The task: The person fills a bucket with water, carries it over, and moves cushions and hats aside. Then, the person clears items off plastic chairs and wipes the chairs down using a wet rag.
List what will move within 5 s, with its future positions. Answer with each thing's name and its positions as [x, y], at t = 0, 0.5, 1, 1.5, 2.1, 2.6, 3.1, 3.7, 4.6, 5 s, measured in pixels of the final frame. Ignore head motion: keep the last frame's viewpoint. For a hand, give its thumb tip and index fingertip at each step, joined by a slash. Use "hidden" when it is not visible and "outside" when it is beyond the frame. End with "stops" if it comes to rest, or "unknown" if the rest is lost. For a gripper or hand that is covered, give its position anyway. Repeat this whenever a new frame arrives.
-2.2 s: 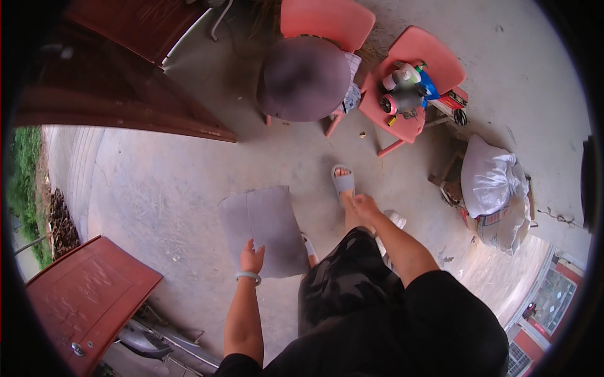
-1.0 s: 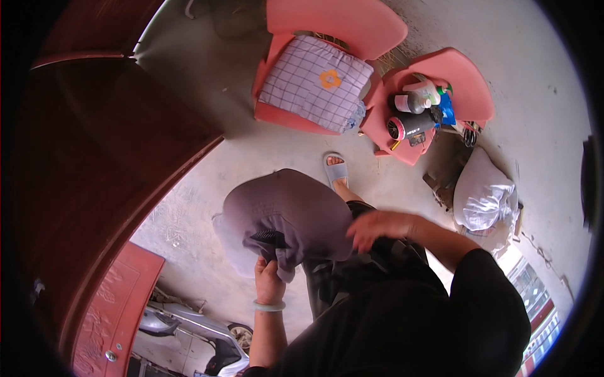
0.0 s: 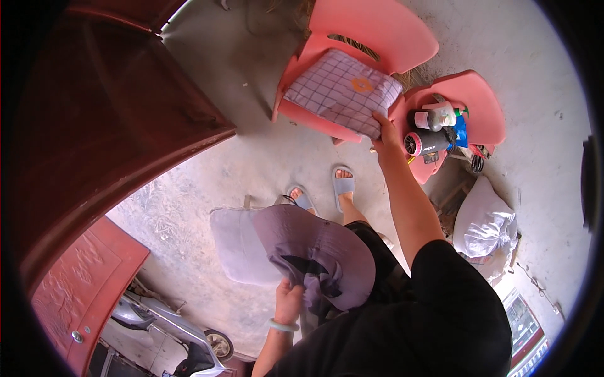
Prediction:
purple sun hat: [314, 257] [305, 264] [282, 306] [307, 321] [311, 355] [324, 337] [277, 347] [252, 341] [153, 346] [138, 353]
checkered cushion with orange motif: [343, 92] [347, 190] [337, 209] [273, 254] [181, 347] [181, 341] [154, 363] [94, 315] [104, 350] [104, 350]
left hand: [301, 287]/[306, 276] [296, 297]/[295, 283] [292, 328]/[283, 319] [314, 334]/[310, 331] [316, 366]/[312, 363] [327, 349]/[326, 346] [288, 362]/[288, 358] [257, 359]/[256, 356] [156, 354]/[153, 350] [150, 360]/[156, 358]
right hand: [373, 113]/[370, 110] [391, 189]/[384, 183] [383, 186]/[375, 172] [298, 207]/[286, 187] [194, 310]/[183, 297] [176, 290]/[172, 284] [146, 332]/[145, 325] [89, 297]/[87, 289] [148, 351]/[150, 342] [133, 349]/[134, 347]

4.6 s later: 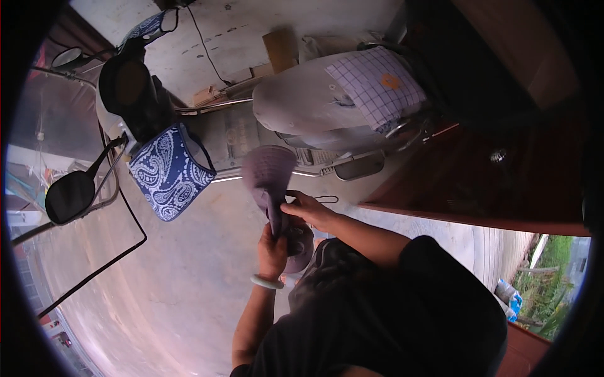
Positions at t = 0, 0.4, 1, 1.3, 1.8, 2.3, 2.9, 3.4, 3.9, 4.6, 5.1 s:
purple sun hat: [277, 203] [275, 140] [295, 83] [282, 89] [286, 91] [344, 58] [373, 78] [373, 78] hidden hidden hidden
left hand: [281, 237]/[282, 223] [285, 237]/[264, 217] [279, 316]/[275, 316] [295, 317]/[292, 315] [294, 318]/[290, 315] [277, 304]/[273, 302] [284, 304]/[280, 302] [296, 329]/[294, 327] [318, 329]/[321, 323] [308, 305]/[311, 297] [307, 343]/[308, 336]
right hand: [283, 205]/[282, 196] [295, 147]/[291, 141] [320, 92]/[325, 78] [307, 115]/[312, 99] [312, 106]/[320, 90] [390, 54]/[395, 53] [415, 100]/[418, 100] [329, 219]/[326, 212] [262, 217]/[260, 214] [191, 287]/[191, 284] [211, 363]/[213, 358]

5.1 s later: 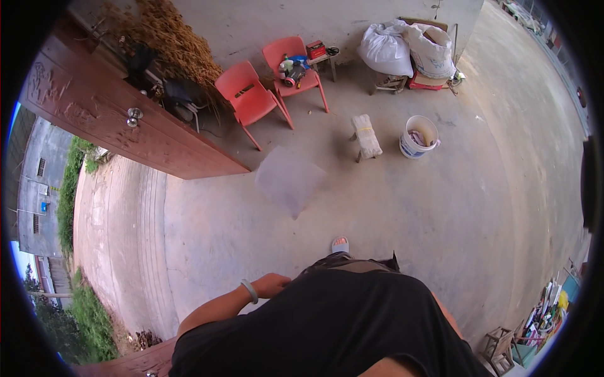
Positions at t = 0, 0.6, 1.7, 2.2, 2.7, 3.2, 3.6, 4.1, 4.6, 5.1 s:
small wooden stool with white padded top: [365, 137] [365, 137] [365, 137] [365, 137] [365, 137] [370, 132] [372, 145] [375, 144] [336, 177] [349, 193]
left hand: [291, 290]/[292, 287] [311, 283]/[316, 281] [269, 156]/[270, 162] [302, 150]/[296, 161] [296, 97]/[300, 101] [307, 126]/[309, 127] [300, 132]/[295, 134] [300, 129]/[297, 132] [299, 131]/[298, 131] [307, 131]/[306, 131]
right hand: [413, 299]/[411, 293] [402, 162]/[397, 164] [390, 131]/[392, 136] [361, 119]/[363, 121] [341, 109]/[336, 112] [367, 121]/[369, 119] [353, 133]/[355, 136] [346, 125]/[347, 123] [356, 133]/[357, 131] [374, 153]/[376, 154]

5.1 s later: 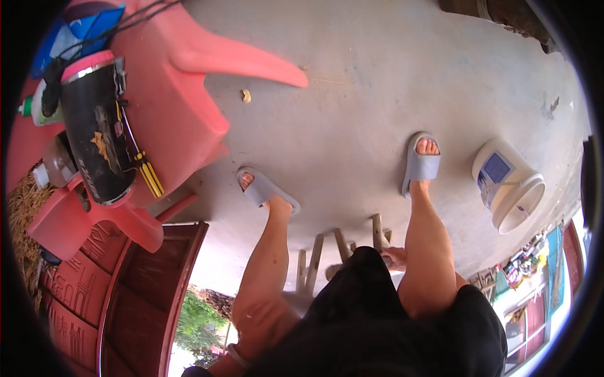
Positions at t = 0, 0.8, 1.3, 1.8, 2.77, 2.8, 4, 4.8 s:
red plastic chair: [132, 113] [132, 113] [132, 113] [95, 103] [190, 168] [200, 174] [235, 271] [235, 271]
black connectors with wires: [52, 80] [52, 80] [52, 80] [52, 80] [52, 80] [52, 80] [243, 73] [410, 244]
left hand: [286, 317]/[281, 302] [350, 197]/[355, 185] [326, 338]/[328, 333] [364, 282]/[362, 272] [390, 291]/[393, 286] stops
right hand: [419, 143]/[421, 139] [425, 130]/[428, 125] [434, 133]/[436, 131] [204, 73]/[211, 58] [388, 112]/[368, 107] [395, 118]/[374, 113] [334, 81]/[318, 47] [492, 241]/[467, 253]

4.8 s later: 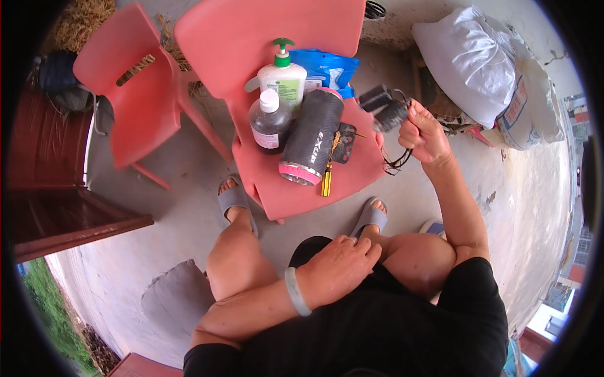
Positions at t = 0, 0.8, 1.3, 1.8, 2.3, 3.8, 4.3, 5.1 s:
black connectors with wires: [383, 108] [372, 103] [357, 120] [364, 117] [452, 99] outside outside [397, 10]
black and pink cylindrical blower: [312, 136] [312, 136] [312, 136] [313, 135] [402, 103] outside outside outside
left hand: [366, 270]/[372, 250] [365, 269]/[371, 247] [360, 271]/[366, 250] [357, 272]/[365, 249] [351, 267]/[361, 244] [323, 222]/[325, 191] [319, 230]/[321, 200] [324, 219]/[328, 192]
right hand: [413, 107]/[405, 110] [392, 111]/[388, 113] [357, 138]/[361, 133] [343, 136]/[348, 140] [431, 105]/[437, 115] outside outside [383, 5]/[384, 6]

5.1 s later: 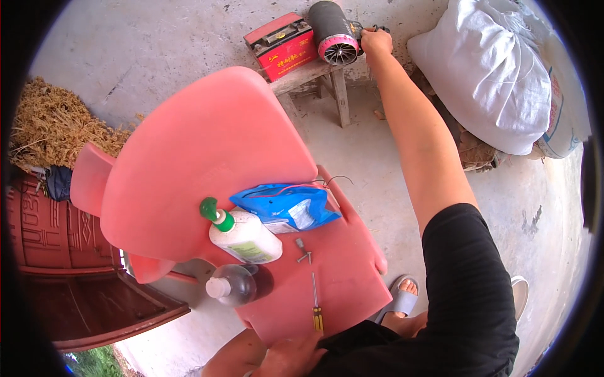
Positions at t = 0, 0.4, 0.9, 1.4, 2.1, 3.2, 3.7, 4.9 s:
black connectors with wires: [380, 30] [376, 25] [393, 22] [302, 6] [318, 17] [362, 151] [489, 22] [538, 34]
left hand: [318, 351]/[320, 329] [318, 347]/[317, 330] [318, 351]/[319, 335] [323, 353]/[322, 335] [323, 359]/[325, 340] [316, 357]/[317, 335] [326, 361]/[327, 341] [351, 363]/[349, 350]
right hand: [362, 31]/[363, 31] [359, 32]/[364, 34] [375, 19]/[378, 28] [324, 10]/[326, 7] outside/[340, 8] [376, 152]/[373, 148] [516, 38]/[507, 37] [285, 237]/[278, 198]

